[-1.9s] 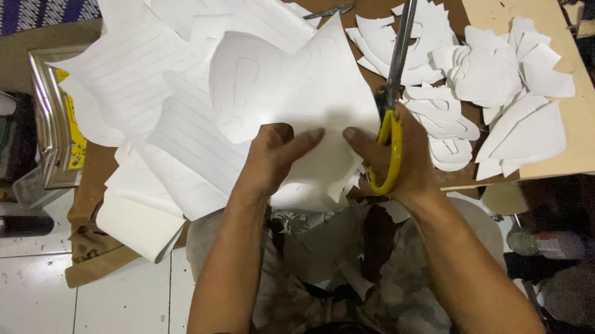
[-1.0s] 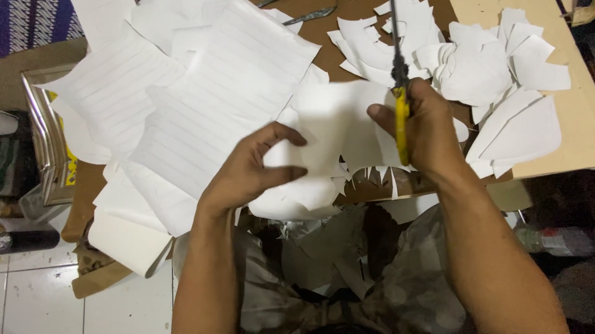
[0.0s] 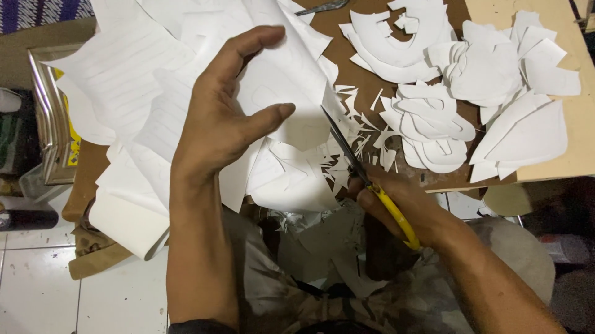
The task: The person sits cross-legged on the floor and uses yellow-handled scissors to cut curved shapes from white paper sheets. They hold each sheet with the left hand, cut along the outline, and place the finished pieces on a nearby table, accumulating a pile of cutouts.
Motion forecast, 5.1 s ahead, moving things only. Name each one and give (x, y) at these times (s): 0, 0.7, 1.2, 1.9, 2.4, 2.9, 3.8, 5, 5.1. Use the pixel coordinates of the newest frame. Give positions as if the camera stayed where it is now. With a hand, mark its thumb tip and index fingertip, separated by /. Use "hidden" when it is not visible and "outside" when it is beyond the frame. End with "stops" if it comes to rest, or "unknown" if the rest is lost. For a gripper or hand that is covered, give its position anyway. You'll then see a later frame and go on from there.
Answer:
yellow-handled scissors: (364, 178) (367, 177) (369, 177) (367, 172) (372, 176) (364, 171) (424, 118) (372, 154) (371, 155)
white paper piece with curved outline: (284, 100) (290, 103) (289, 104) (309, 120) (313, 119) (320, 135) (378, 126) (328, 128) (324, 127)
white paper sheet remnant: (302, 51) (309, 56) (323, 54) (334, 44) (340, 35) (361, 66) hidden (360, 134) (360, 134)
left hand: (289, 110)/(280, 37) (297, 118)/(296, 46) (297, 118)/(294, 43) (325, 133)/(326, 55) (323, 134)/(325, 55) (333, 142)/(329, 60) (374, 139)/(359, 108) (348, 116)/(327, 91) (341, 115)/(321, 91)
right hand: (359, 193)/(351, 189) (357, 187)/(360, 193) (358, 189)/(365, 194) (354, 192)/(353, 167) (358, 185)/(359, 188) (351, 182)/(366, 183) (383, 131)/(384, 132) (359, 167)/(343, 165) (360, 167)/(354, 168)

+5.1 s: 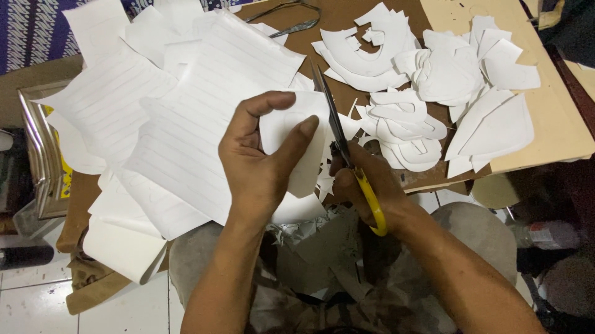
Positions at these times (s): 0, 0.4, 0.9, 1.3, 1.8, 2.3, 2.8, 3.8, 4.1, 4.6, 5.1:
yellow-handled scissors: (348, 158) (359, 167) (363, 157) (339, 158) (348, 153) (357, 161) (359, 152) (370, 154) (370, 141) (383, 127) (331, 166)
white paper piece with curved outline: (296, 135) (282, 131) (283, 101) (258, 105) (280, 115) (276, 113) (286, 120) (267, 88) (253, 100) (333, 108) (256, 96)
left hand: (309, 122)/(289, 102) (300, 132)/(282, 115) (284, 124)/(239, 65) (297, 101)/(282, 84) (323, 111)/(319, 117) (320, 118)/(317, 122) (334, 136)/(325, 126) (294, 138)/(287, 121) (303, 112)/(309, 137) (340, 135)/(312, 96) (292, 118)/(263, 84)
right hand: (338, 170)/(335, 172) (347, 176)/(353, 181) (349, 164)/(358, 187) (327, 167)/(337, 184) (336, 167)/(334, 165) (347, 166)/(346, 176) (349, 160)/(345, 160) (361, 169)/(371, 183) (356, 153)/(357, 169) (345, 143)/(346, 152) (324, 180)/(316, 175)

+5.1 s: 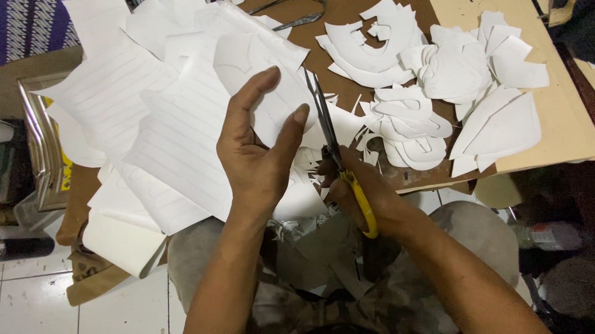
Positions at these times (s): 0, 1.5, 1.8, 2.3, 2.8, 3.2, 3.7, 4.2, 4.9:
yellow-handled scissors: (337, 161) (347, 167) (339, 168) (347, 161) (351, 155) (383, 129) (418, 116) (341, 158) (362, 142)
white paper piece with curved outline: (265, 88) (269, 94) (262, 96) (295, 106) (306, 113) (332, 153) (339, 107) (256, 78) (291, 86)
left hand: (301, 111)/(272, 76) (303, 119)/(261, 66) (284, 111)/(240, 67) (316, 124)/(279, 77) (325, 131)/(299, 84) (341, 179)/(342, 161) (326, 136)/(322, 114) (277, 108)/(244, 79) (305, 126)/(301, 109)
right hand: (330, 176)/(322, 171) (336, 178)/(344, 184) (331, 188)/(335, 181) (338, 176)/(342, 179) (338, 166)/(339, 169) (363, 137)/(362, 150) (379, 124)/(384, 131) (337, 152)/(319, 157) (354, 157)/(331, 159)

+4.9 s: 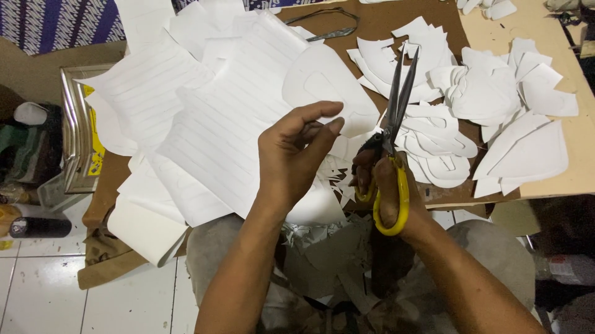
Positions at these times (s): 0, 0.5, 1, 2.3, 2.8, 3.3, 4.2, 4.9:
yellow-handled scissors: (388, 148) (367, 164) (361, 171) (372, 185) (372, 191) (369, 187) (367, 190) (374, 192)
white paper piece with curved outline: (328, 88) (306, 77) (311, 83) (315, 101) (316, 109) (341, 121) (343, 138) (348, 143)
left hand: (337, 127)/(335, 111) (321, 111)/(300, 79) (331, 119)/(309, 87) (324, 144)/(311, 85) (309, 138)/(295, 80) (332, 155)/(330, 94) (329, 157)/(332, 101) (324, 154)/(331, 109)
right hand: (379, 162)/(354, 162) (351, 182)/(353, 157) (352, 185)/(342, 177) (365, 203)/(375, 210) (368, 211)/(373, 210) (363, 209)/(365, 200) (360, 213)/(362, 204) (366, 207)/(357, 195)

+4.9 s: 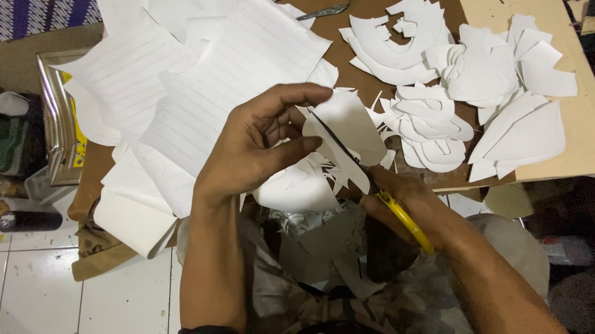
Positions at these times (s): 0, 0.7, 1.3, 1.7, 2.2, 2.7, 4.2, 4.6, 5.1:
white paper piece with curved outline: (344, 133) (342, 135) (347, 132) (348, 135) (351, 125) (345, 114) (344, 123) stops
left hand: (318, 146)/(325, 97) (313, 149)/(330, 107) (313, 143)/(327, 107) (322, 150)/(334, 110) (323, 142)/(325, 111) (328, 148)/(331, 97) (321, 153)/(334, 103) (321, 156)/(337, 107) (321, 156)/(336, 109)
right hand: (363, 199)/(354, 186) (361, 202)/(363, 195) (367, 202)/(363, 200) (369, 199)/(368, 196) (375, 200)/(372, 175) (364, 198)/(371, 206) (364, 207)/(354, 198) (368, 201)/(361, 191) (367, 200)/(359, 189)

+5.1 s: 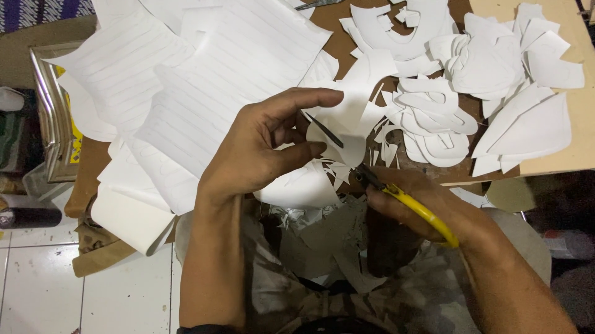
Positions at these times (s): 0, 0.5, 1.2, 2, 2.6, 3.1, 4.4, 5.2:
yellow-handled scissors: (369, 177) (371, 175) (372, 172) (376, 163) (375, 167) (373, 169) (382, 167) (389, 159)
white paper piece with curved outline: (347, 113) (349, 96) (331, 85) (313, 90) (314, 82) (316, 78) (353, 125) (365, 141)
left hand: (322, 151)/(338, 101) (321, 139)/(324, 92) (322, 125)/(318, 76) (316, 99)/(300, 81) (321, 109)/(295, 73) (323, 110)/(294, 65) (347, 126)/(335, 99) (361, 140)/(360, 113)
right hand: (368, 195)/(360, 184) (373, 191)/(366, 191) (368, 189)/(370, 198) (368, 177)/(362, 175) (367, 184)/(367, 178) (363, 184)/(369, 188) (367, 184)/(361, 158) (373, 176)/(369, 158)

